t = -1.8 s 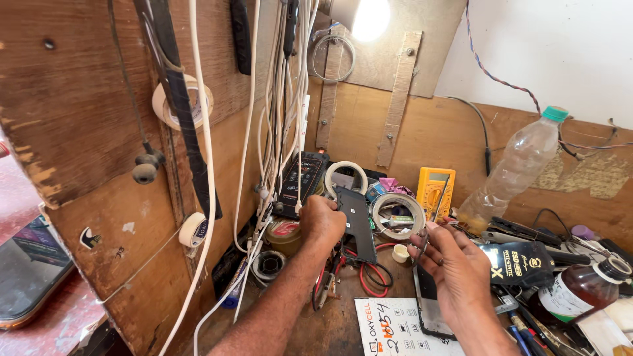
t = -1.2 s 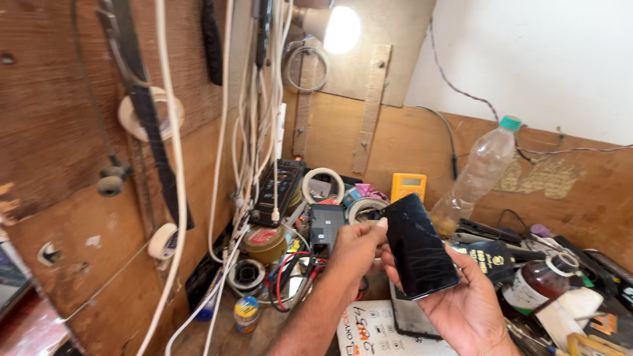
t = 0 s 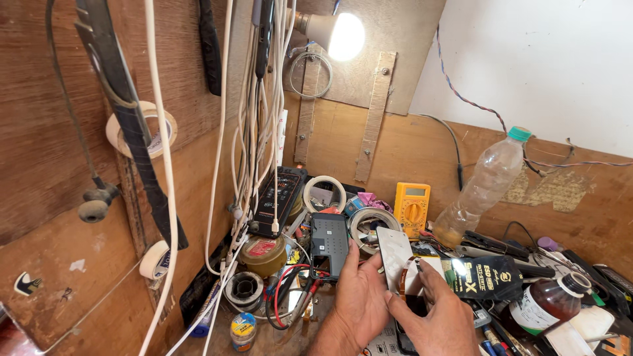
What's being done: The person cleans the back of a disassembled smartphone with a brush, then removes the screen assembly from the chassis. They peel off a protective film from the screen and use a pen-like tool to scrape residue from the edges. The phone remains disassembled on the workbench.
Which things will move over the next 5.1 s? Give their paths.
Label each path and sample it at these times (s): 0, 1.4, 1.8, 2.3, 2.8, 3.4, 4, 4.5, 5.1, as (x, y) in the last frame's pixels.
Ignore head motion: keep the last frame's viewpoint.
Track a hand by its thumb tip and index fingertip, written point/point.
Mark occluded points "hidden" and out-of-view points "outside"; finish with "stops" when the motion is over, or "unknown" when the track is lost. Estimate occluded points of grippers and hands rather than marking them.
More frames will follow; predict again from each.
phone screen assembly with orange flex cable: (400, 267) (391, 276) (387, 273) (385, 275) (383, 271) stops
left hand: (350, 239)/(407, 243) (381, 257)/(386, 250) (377, 254)/(382, 248) (377, 254)/(382, 249) (372, 252)/(376, 244) (371, 252)/(375, 241) stops
right hand: (389, 297)/(428, 264) (419, 278)/(421, 287) (418, 274)/(418, 279) (411, 274)/(417, 284) (445, 272)/(440, 259) (408, 271)/(415, 278) (430, 264)/(425, 271) (417, 272)/(415, 273) (408, 273)/(412, 285)

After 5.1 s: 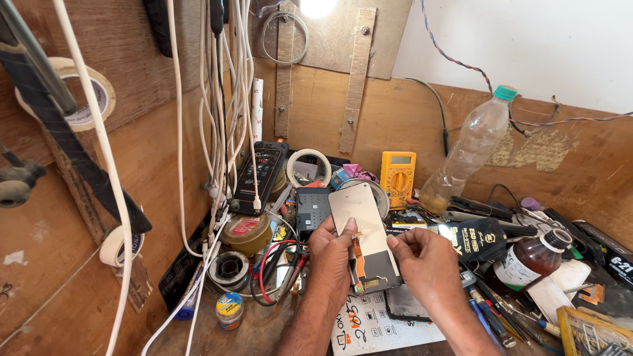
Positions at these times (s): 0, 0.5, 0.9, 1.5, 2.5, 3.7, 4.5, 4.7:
left hand: (354, 221)/(356, 211) (350, 216)/(355, 207) (376, 230)/(356, 206) (376, 239)/(359, 207) (370, 231)/(359, 208) (366, 228)/(357, 202) (365, 227)/(363, 210) (370, 232)/(365, 212)
right hand: (391, 241)/(395, 253) (422, 226)/(417, 226) (391, 240)/(388, 237) (392, 238)/(394, 238) (407, 231)/(401, 238) (396, 253)/(392, 256) (407, 238)/(397, 249) (385, 242)/(385, 244)

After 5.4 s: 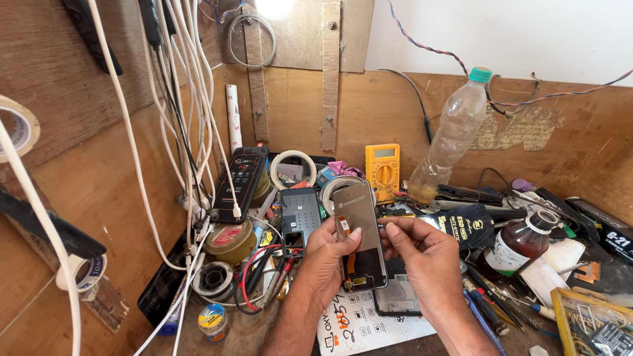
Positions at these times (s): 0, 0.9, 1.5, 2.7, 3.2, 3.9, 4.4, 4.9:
left hand: (361, 232)/(361, 216) (356, 228)/(357, 214) (361, 233)/(355, 211) (360, 231)/(355, 210) (358, 233)/(350, 214) (357, 229)/(352, 212) (343, 219)/(351, 217) (347, 217)/(355, 218)
right hand: (390, 229)/(382, 222) (387, 241)/(380, 237) (382, 234)/(382, 236) (395, 237)/(387, 244) (384, 246)/(384, 246) (395, 234)/(392, 249) (375, 241)/(369, 246) (374, 244)/(368, 249)

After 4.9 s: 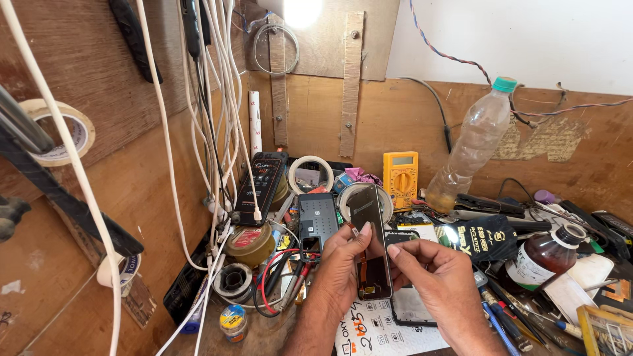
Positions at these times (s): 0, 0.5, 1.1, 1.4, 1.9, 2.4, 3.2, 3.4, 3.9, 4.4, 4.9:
phone screen assembly with orange flex cable: (369, 242) (375, 246) (380, 253) (383, 256) (384, 258) (383, 258) (381, 260) (378, 252) (371, 246) (380, 245) (381, 245)
left hand: (368, 224)/(375, 225) (376, 230)/(378, 222) (386, 237)/(384, 224) (389, 240)/(387, 225) (391, 242)/(386, 227) (389, 241)/(388, 231) (386, 244)/(387, 235) (379, 234)/(381, 227) (357, 219)/(355, 211) (363, 219)/(359, 209) (367, 218)/(360, 207)
right hand: (395, 252)/(388, 257) (400, 250)/(394, 256) (408, 240)/(400, 246) (412, 234)/(404, 239) (415, 226)/(406, 231) (416, 227)/(413, 225) (411, 231)/(408, 236) (417, 235)/(407, 245) (397, 240)/(400, 238) (392, 223)/(392, 216) (386, 221)/(391, 216)

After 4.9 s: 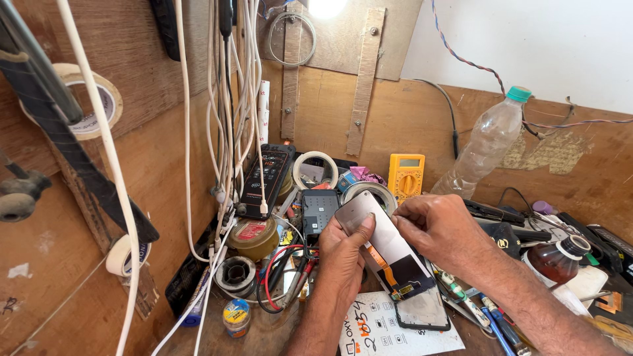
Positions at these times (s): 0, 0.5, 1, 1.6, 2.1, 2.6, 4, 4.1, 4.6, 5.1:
phone screen assembly with orange flex cable: (384, 246) (384, 246) (383, 251) (377, 252) (371, 252) (371, 254) stops
black pen-like scraping tool: hidden hidden hidden hidden hidden hidden (531, 323) (532, 324) (509, 244) (450, 240)
left hand: (372, 218)/(365, 207) (371, 217)/(363, 207) (369, 218)/(365, 209) (366, 223)/(360, 208) (360, 223)/(347, 204) stops
right hand: (393, 222)/(397, 218) (395, 224)/(401, 221) (403, 224)/(398, 230) (473, 314)/(487, 319) (552, 348)/(566, 353) outside (560, 333)/(560, 319) (565, 337)/(560, 318) (486, 252)/(475, 248) (411, 225)/(411, 221)

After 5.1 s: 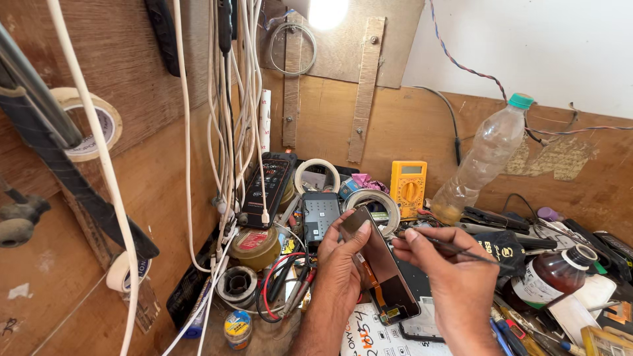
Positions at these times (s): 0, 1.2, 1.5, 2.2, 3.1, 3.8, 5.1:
black pen-like scraping tool: (455, 250) (443, 263) (445, 268) (443, 257) (437, 250) (438, 254) (435, 243)
right hand: (415, 235)/(415, 231) (402, 246)/(403, 233) (407, 251)/(408, 240) (403, 240)/(402, 230) (398, 235)/(399, 223) (397, 237)/(398, 226) (395, 228)/(397, 220)

